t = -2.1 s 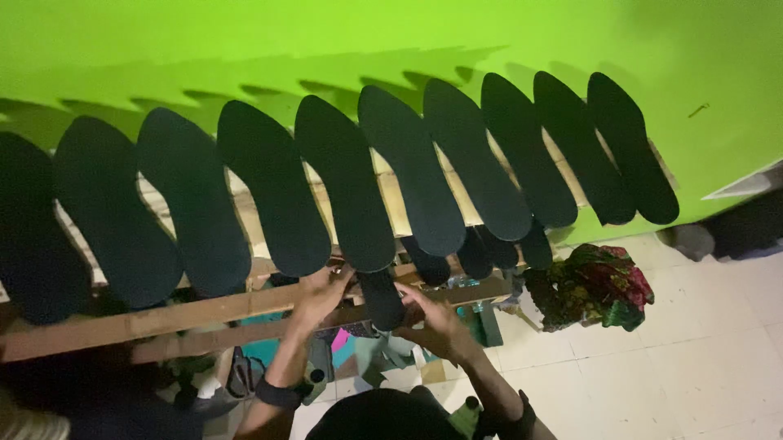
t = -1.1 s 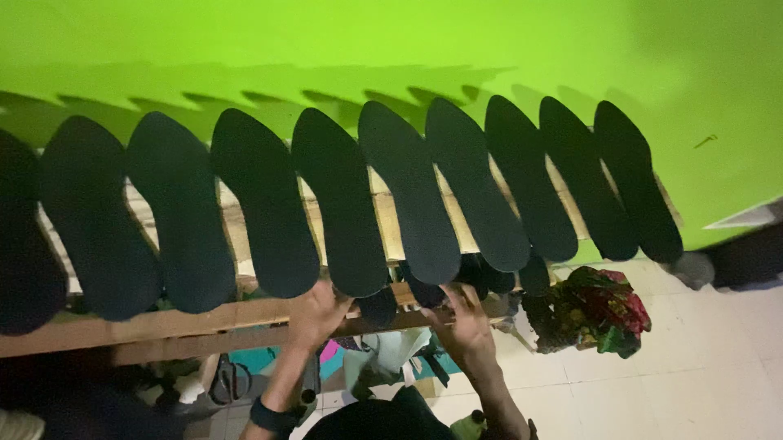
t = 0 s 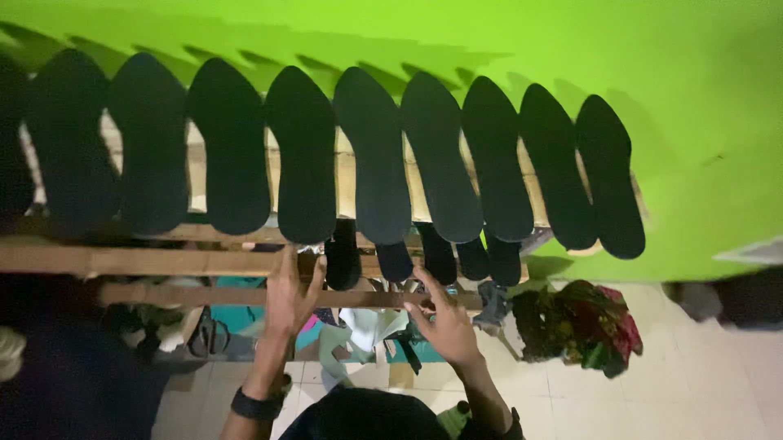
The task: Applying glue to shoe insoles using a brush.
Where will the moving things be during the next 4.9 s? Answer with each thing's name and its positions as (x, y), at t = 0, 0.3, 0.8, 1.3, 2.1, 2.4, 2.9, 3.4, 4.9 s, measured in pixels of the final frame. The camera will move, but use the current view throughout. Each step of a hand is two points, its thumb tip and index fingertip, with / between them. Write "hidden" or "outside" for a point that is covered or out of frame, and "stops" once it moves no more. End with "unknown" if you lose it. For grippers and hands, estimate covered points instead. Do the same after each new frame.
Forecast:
left hand: (321, 258)/(305, 240) (321, 326)/(299, 297) outside outside unknown
right hand: (408, 304)/(422, 267) (408, 324)/(426, 278) (320, 400)/(316, 390) outside outside unknown

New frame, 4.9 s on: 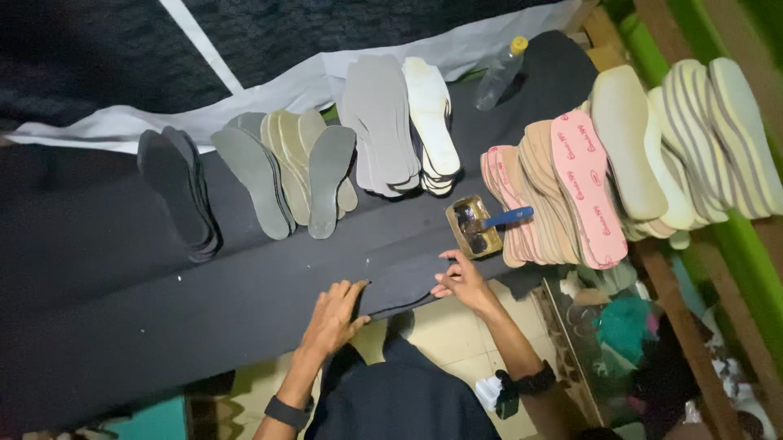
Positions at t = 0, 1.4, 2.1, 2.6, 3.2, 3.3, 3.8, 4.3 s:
blue-handled glue brush: (500, 220) (530, 221) (532, 240) (430, 280) (449, 269) (440, 274) (424, 285) (431, 278)
left hand: (369, 323)/(366, 279) (370, 331)/(349, 301) (374, 331)/(355, 305) stops
right hand: (438, 277)/(438, 258) (538, 231)/(542, 221) (525, 242)/(539, 237) (426, 287)/(431, 279) (443, 279)/(446, 271) (437, 286)/(436, 277) (418, 295)/(426, 287) (425, 287)/(433, 281)

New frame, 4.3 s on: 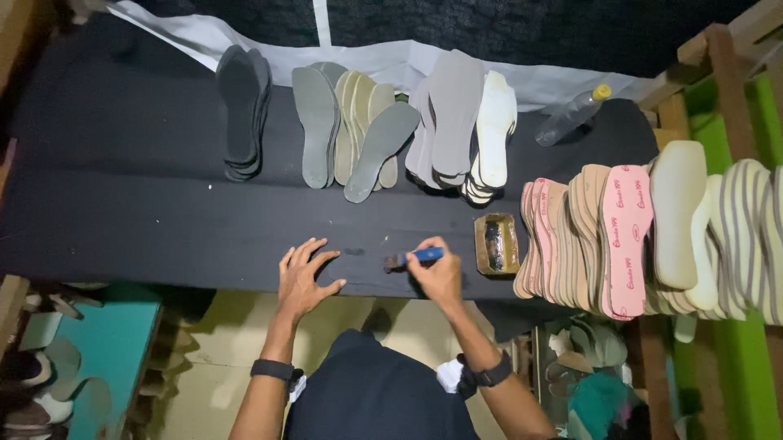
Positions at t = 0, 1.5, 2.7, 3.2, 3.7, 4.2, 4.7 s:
dark gray insole: (376, 274) (381, 272) (381, 268) (381, 268) (384, 260) (383, 263) (378, 265)
blue-handled glue brush: (415, 257) (439, 254) (454, 258) (446, 274) (538, 257) (526, 237) (453, 259)
right hand: (409, 255)/(420, 252) (434, 251)/(443, 251) (449, 252)/(460, 252) (439, 270)/(448, 269) (535, 250)/(546, 252) (520, 230)/(532, 231) (450, 252)/(462, 252)

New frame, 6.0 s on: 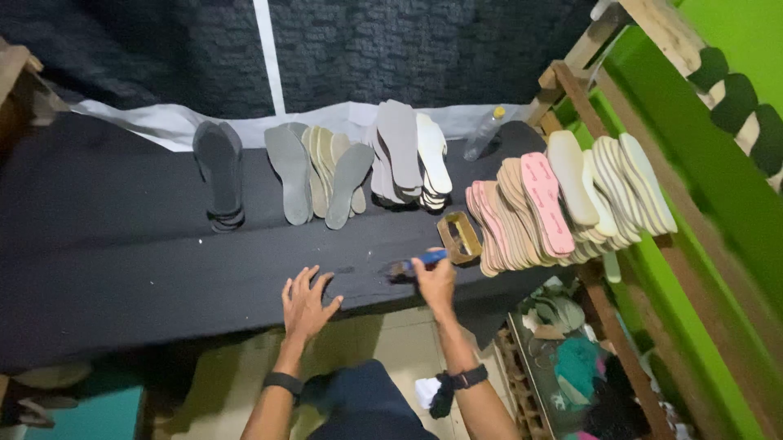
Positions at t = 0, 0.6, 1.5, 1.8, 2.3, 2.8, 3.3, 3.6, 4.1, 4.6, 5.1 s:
blue-handled glue brush: (417, 263) (413, 267) (427, 269) (418, 272) (441, 266) (445, 261) (445, 262) (435, 267) (446, 263) (417, 262) (443, 262)
right hand: (415, 258)/(429, 252) (409, 265)/(420, 263) (424, 267)/(434, 269) (412, 270)/(423, 270) (434, 264)/(447, 259) (436, 261)/(448, 259) (438, 261)/(448, 259) (433, 263)/(445, 262) (443, 261)/(453, 259) (416, 260)/(425, 259) (440, 254)/(452, 258)

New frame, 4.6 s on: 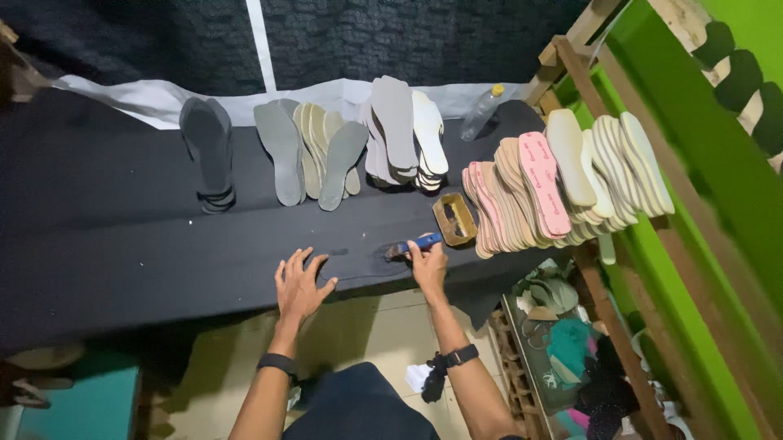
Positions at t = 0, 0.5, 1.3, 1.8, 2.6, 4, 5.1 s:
blue-handled glue brush: (414, 244) (440, 245) (451, 247) (387, 262) (481, 210) (500, 202) (353, 241)
left hand: (335, 281)/(324, 256) (336, 283)/(325, 258) (336, 282)/(325, 258) (335, 281)/(325, 257) (337, 276)/(325, 253) (343, 275)/(329, 250) (309, 289)/(324, 260)
right hand: (413, 242)/(422, 242) (437, 237)/(448, 241) (444, 244)/(455, 247) (384, 259)/(394, 257) (477, 208)/(490, 207) (491, 199)/(500, 197) (355, 236)/(366, 236)

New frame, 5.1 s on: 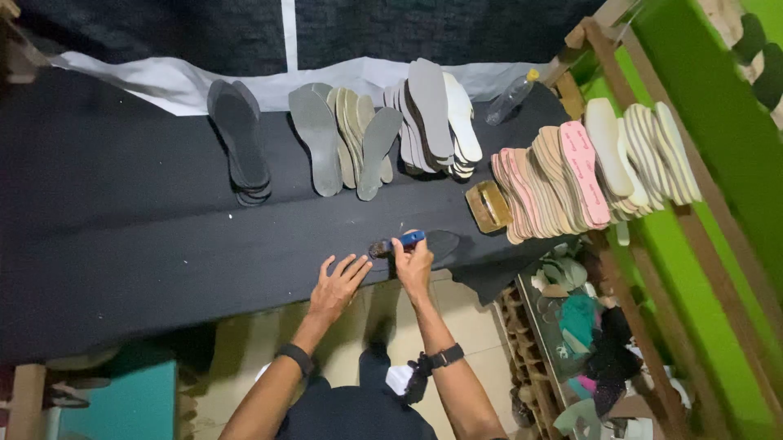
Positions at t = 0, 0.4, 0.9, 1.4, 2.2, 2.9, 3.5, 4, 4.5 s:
blue-handled glue brush: (399, 242) (437, 242) (434, 244) (431, 246) (430, 238) (406, 247) (410, 251) (408, 253) (431, 253)
right hand: (401, 238)/(411, 237) (433, 236)/(443, 238) (424, 240)/(432, 239) (422, 246)/(432, 245) (422, 235)/(440, 234) (403, 246)/(418, 242) (406, 248)/(419, 244) (405, 250)/(419, 247) (425, 249)/(440, 248)

